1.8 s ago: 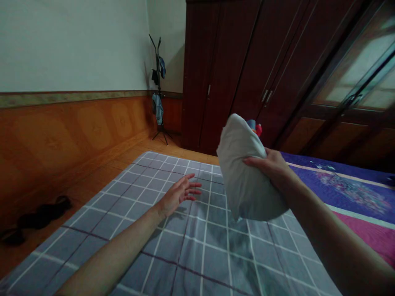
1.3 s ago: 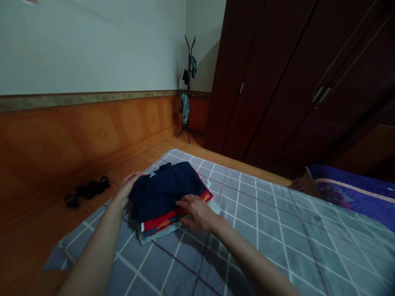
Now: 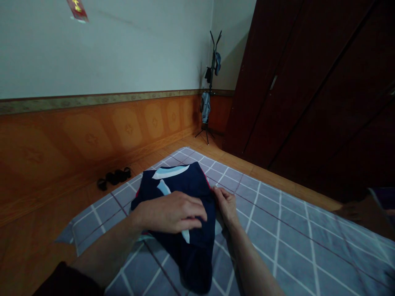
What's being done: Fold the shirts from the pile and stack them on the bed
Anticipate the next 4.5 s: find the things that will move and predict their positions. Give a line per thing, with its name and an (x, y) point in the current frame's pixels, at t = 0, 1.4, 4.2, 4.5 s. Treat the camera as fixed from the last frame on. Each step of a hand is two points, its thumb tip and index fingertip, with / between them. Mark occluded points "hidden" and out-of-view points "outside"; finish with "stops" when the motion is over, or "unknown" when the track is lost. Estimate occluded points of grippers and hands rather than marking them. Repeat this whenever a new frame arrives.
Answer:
navy shirt with light blue and white stripes: (182, 187) (176, 213) (116, 227) (119, 225)
left hand: (202, 227)/(208, 229) (167, 171)/(172, 159) (149, 175)/(145, 180) (151, 175)/(149, 174)

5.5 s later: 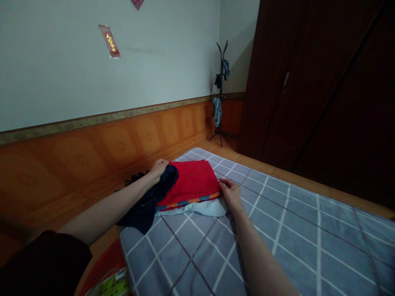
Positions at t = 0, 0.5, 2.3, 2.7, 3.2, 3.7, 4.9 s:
navy shirt with light blue and white stripes: (147, 206) (143, 206) (134, 206) (148, 201) (149, 202) (149, 202) hidden
red shirt: (193, 181) (194, 179) (129, 235) (129, 235) (129, 236) (129, 236) hidden
orange and blue striped shirt: (189, 201) (189, 201) (189, 201) (189, 201) (189, 201) (191, 184) hidden
left hand: (171, 163)/(169, 163) (170, 178)/(173, 172) (166, 161)/(166, 161) (169, 171)/(168, 171) (166, 172)/(165, 172) (167, 169)/(166, 168) unknown

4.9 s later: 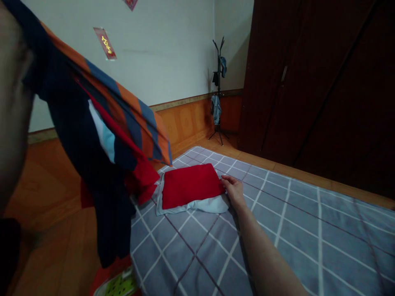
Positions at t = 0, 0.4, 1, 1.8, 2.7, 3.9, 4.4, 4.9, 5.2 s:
navy shirt with light blue and white stripes: hidden (109, 183) (141, 212) (141, 214) (143, 214) hidden (137, 207) (133, 203) (133, 208)
red shirt: hidden (82, 224) (117, 195) (116, 197) (116, 198) hidden hidden (106, 201) (107, 199)
orange and blue striped shirt: hidden (128, 149) (135, 176) (137, 176) (135, 177) hidden hidden (136, 175) (138, 175)
red shirt: (191, 184) (191, 184) (191, 184) (191, 184) (192, 184) hidden (159, 163) (133, 185) (131, 187)
pale grey-blue shirt: (201, 206) (201, 206) (201, 206) (201, 206) (201, 206) (201, 206) (196, 187) (211, 182) (205, 178)
right hand: (221, 179)/(221, 177) (221, 180)/(221, 177) (221, 179)/(220, 177) (221, 180)/(220, 177) (221, 179)/(220, 177) (221, 179)/(219, 177) (188, 201)/(189, 201) (235, 177)/(233, 174) (209, 186)/(209, 183)

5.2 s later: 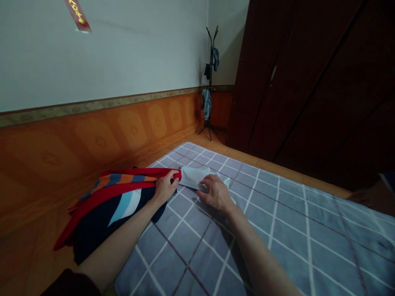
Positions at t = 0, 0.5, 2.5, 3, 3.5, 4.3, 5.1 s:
navy shirt with light blue and white stripes: (111, 217) (110, 217) hidden hidden (145, 182) (125, 188) (125, 188)
orange and blue striped shirt: (117, 178) (119, 180) hidden hidden (198, 148) stops
red shirt: (108, 194) (109, 194) hidden hidden (214, 153) (149, 173) (149, 173)
pale grey-blue shirt: (197, 178) (198, 182) hidden hidden (187, 177) (184, 178) (183, 177)
left hand: (178, 179)/(179, 173) (181, 180)/(181, 184) unknown
right hand: (202, 188)/(202, 185) (206, 177)/(204, 183) unknown

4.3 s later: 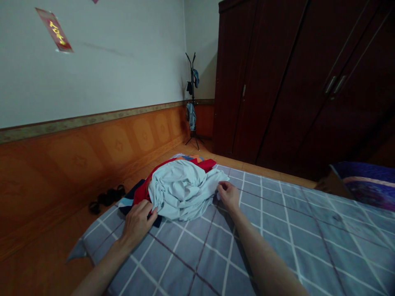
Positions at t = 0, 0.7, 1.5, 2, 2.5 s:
pale grey-blue shirt: (182, 189) (180, 188) (179, 177) (182, 184) (185, 179)
left hand: (155, 208)/(151, 214) (157, 204)/(154, 201) (191, 186)/(194, 183) unknown
right hand: (219, 185)/(217, 182) (197, 204)/(196, 204) (198, 199)/(195, 200) (198, 200)/(194, 199) (199, 197)/(195, 195)

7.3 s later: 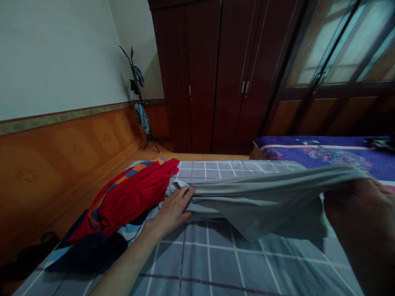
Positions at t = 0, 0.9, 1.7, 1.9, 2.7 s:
pale grey-blue shirt: (259, 201) (227, 236) (201, 205) (204, 211) (201, 207)
left hand: (190, 215)/(196, 190) (176, 179)/(178, 176) (177, 176)/(176, 172) (193, 193)/(197, 186) (221, 220)/(223, 204)
right hand: (314, 184)/(314, 186) (244, 197)/(245, 201) (238, 197)/(237, 197) (235, 205)/(229, 195) (231, 193)/(232, 202)

